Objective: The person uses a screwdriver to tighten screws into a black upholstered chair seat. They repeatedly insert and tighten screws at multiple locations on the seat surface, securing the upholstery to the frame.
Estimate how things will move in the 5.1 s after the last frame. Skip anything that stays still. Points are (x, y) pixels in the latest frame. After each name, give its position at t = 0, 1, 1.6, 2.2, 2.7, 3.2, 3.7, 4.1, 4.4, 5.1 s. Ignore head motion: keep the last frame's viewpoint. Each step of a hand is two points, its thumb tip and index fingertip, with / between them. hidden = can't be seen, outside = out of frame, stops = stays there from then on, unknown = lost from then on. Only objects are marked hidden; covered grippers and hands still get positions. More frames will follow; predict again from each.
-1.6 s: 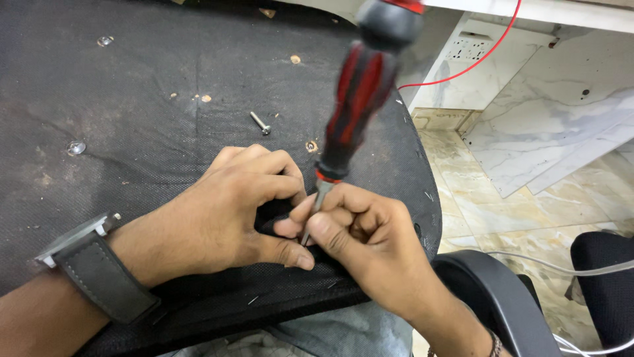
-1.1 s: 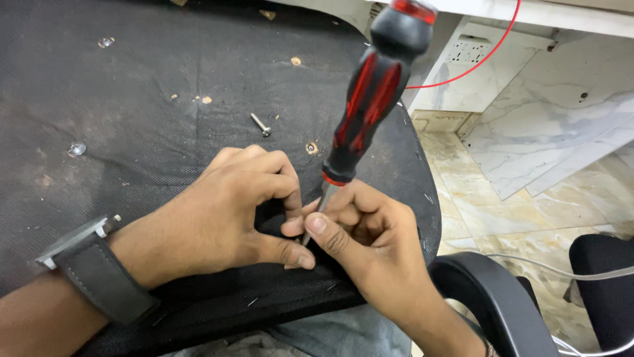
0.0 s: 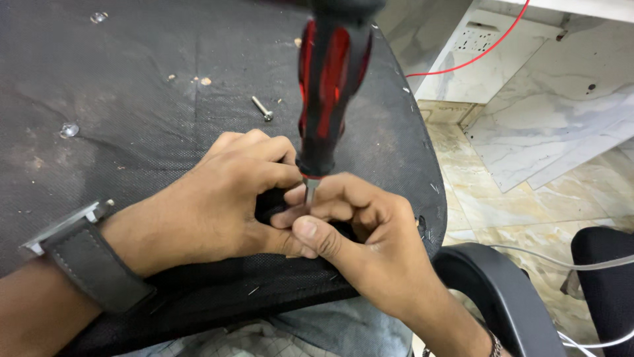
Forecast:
red and black screwdriver: (319, 139) (353, 137) (336, 129) (371, 134) (365, 145) (371, 145) (376, 152) (367, 144) (355, 139) (317, 130)
left hand: (306, 259)/(293, 209) (313, 266)/(279, 223) (307, 262)/(281, 217) (303, 263)/(275, 218) (308, 265)/(285, 214) (307, 265)/(289, 217) (308, 265)/(295, 218) (311, 266)/(280, 221) (311, 267)/(295, 216) (306, 268)/(290, 212)
right hand: (307, 228)/(300, 209) (318, 212)/(311, 224) (313, 216)/(296, 211) (326, 203)/(310, 217) (308, 225)/(305, 221) (307, 220)/(318, 212) (309, 219)/(321, 198) (319, 217)/(303, 215) (313, 216)/(322, 204) (311, 218)/(317, 208)

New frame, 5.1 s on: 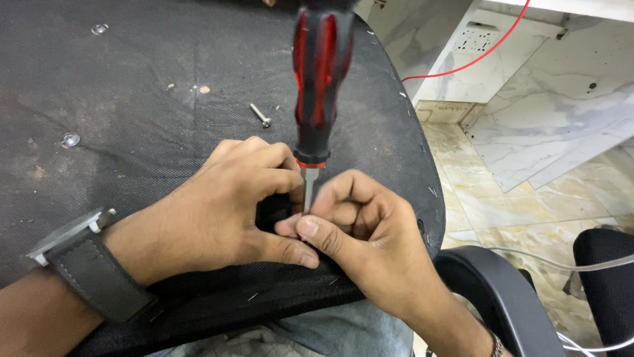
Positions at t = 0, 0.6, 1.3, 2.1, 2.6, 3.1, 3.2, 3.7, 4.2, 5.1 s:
red and black screwdriver: (314, 134) (334, 129) (385, 135) (407, 135) (378, 134) (395, 142) (398, 144) (381, 140) (391, 157) (383, 157)
left hand: (306, 271)/(289, 215) (309, 263)/(302, 219) (304, 267)/(289, 237) (307, 270)/(290, 237) (319, 279)/(284, 234) (307, 271)/(281, 238) (310, 278)/(278, 244) (297, 264)/(301, 240) (293, 264)/(294, 228) (292, 261)/(285, 239)
right hand: (309, 220)/(316, 211) (318, 209)/(308, 196) (332, 193)/(337, 178) (339, 185)/(353, 170) (318, 206)/(328, 195) (323, 206)/(335, 190) (326, 203)/(337, 188) (323, 203)/(332, 194) (335, 198)/(329, 192) (334, 197)/(328, 196)

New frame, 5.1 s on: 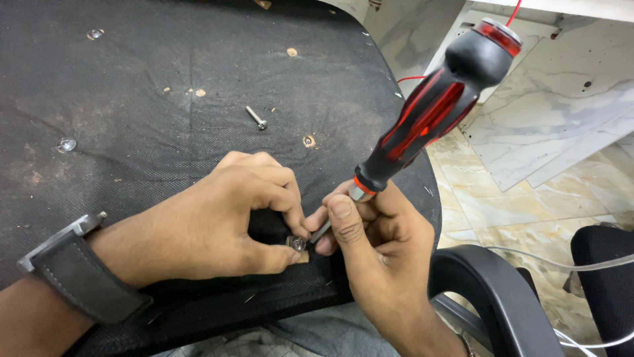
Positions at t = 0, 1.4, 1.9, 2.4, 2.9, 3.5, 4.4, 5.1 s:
red and black screwdriver: (386, 161) (392, 151) (392, 154) (387, 149) stops
left hand: (294, 264)/(287, 242) (301, 266)/(283, 242) (298, 265)/(296, 244) (297, 263)/(300, 246) (296, 265)/(300, 241) (302, 274)/(288, 245) (298, 269)/(290, 239) (303, 263)/(304, 242)
right hand: (336, 201)/(330, 200) (344, 192)/(340, 190) stops

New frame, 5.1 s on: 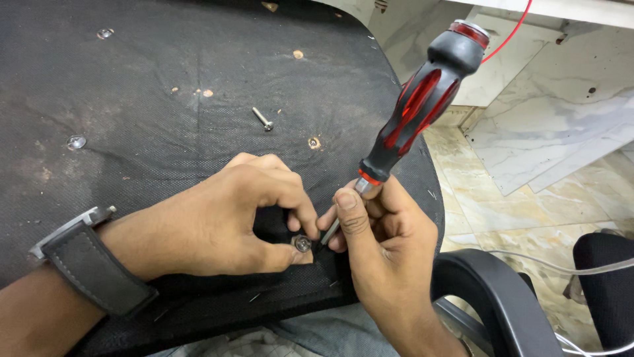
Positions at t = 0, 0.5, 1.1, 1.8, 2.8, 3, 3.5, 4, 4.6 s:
left hand: (303, 264)/(305, 244) (300, 267)/(300, 239) (300, 273)/(302, 244) (300, 269)/(302, 243) (310, 276)/(285, 240) (313, 273)/(305, 237) (304, 270)/(291, 245) (301, 267)/(310, 247) (301, 262)/(312, 244)

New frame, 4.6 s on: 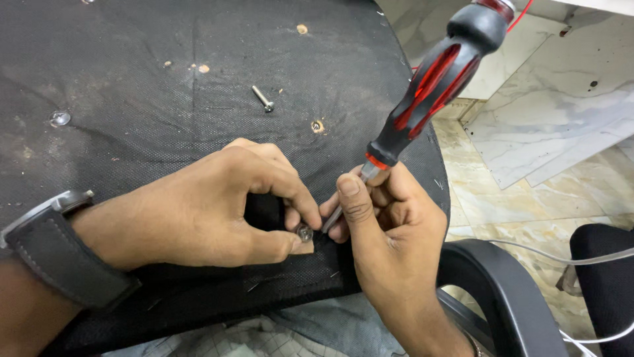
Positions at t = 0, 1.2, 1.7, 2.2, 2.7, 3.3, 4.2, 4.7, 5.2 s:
red and black screwdriver: (395, 137) (392, 137) (391, 135) (427, 131) (419, 75) (426, 77) (429, 80) stops
metal screw with dark head: (304, 233) hidden hidden (326, 210) (299, 133) (327, 143) (326, 160) (319, 139) (318, 134)
left hand: (300, 252)/(312, 234) (313, 252)/(280, 234) (314, 252)/(323, 214) (323, 234)/(319, 210) (283, 142)/(305, 116) (330, 154)/(328, 130) (329, 171)/(334, 161) (325, 149)/(327, 135) (327, 150)/(325, 135)
right hand: (347, 180)/(344, 181) (346, 182)/(342, 184) (348, 178)/(343, 183) (379, 154)/(370, 165) (369, 100)/(369, 112) (368, 101)/(367, 110) (378, 102)/(371, 114) stops

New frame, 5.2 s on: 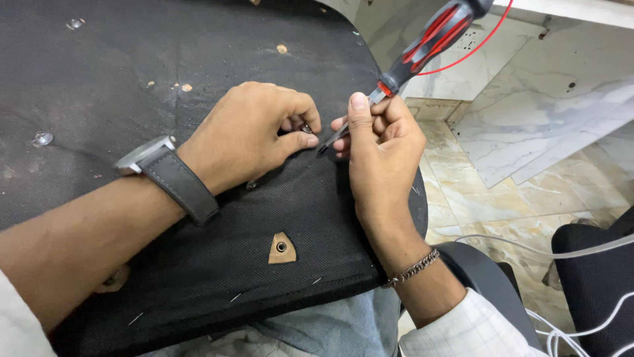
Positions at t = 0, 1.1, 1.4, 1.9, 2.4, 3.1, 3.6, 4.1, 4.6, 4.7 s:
red and black screwdriver: (398, 73) (382, 37) (376, 68) (368, 60) (369, 69) (382, 60) (370, 64) (365, 49) (374, 62) (368, 63)
left hand: (315, 142)/(312, 130) (310, 142)/(305, 127) (311, 143)/(301, 129) (305, 147)/(302, 130) (298, 146)/(283, 138) (310, 145)/(303, 134) (305, 141)/(295, 132) (302, 145)/(306, 129) (305, 139)/(297, 131) (304, 138)/(295, 130)
right hand: (359, 96)/(353, 109) (342, 67)/(343, 79) (331, 91)/(333, 92) (329, 84)/(327, 86) (320, 96)/(315, 101) (344, 84)/(337, 92) (324, 95)/(317, 86) (326, 91)/(327, 109) (329, 89)/(325, 92) (325, 89)/(317, 88)

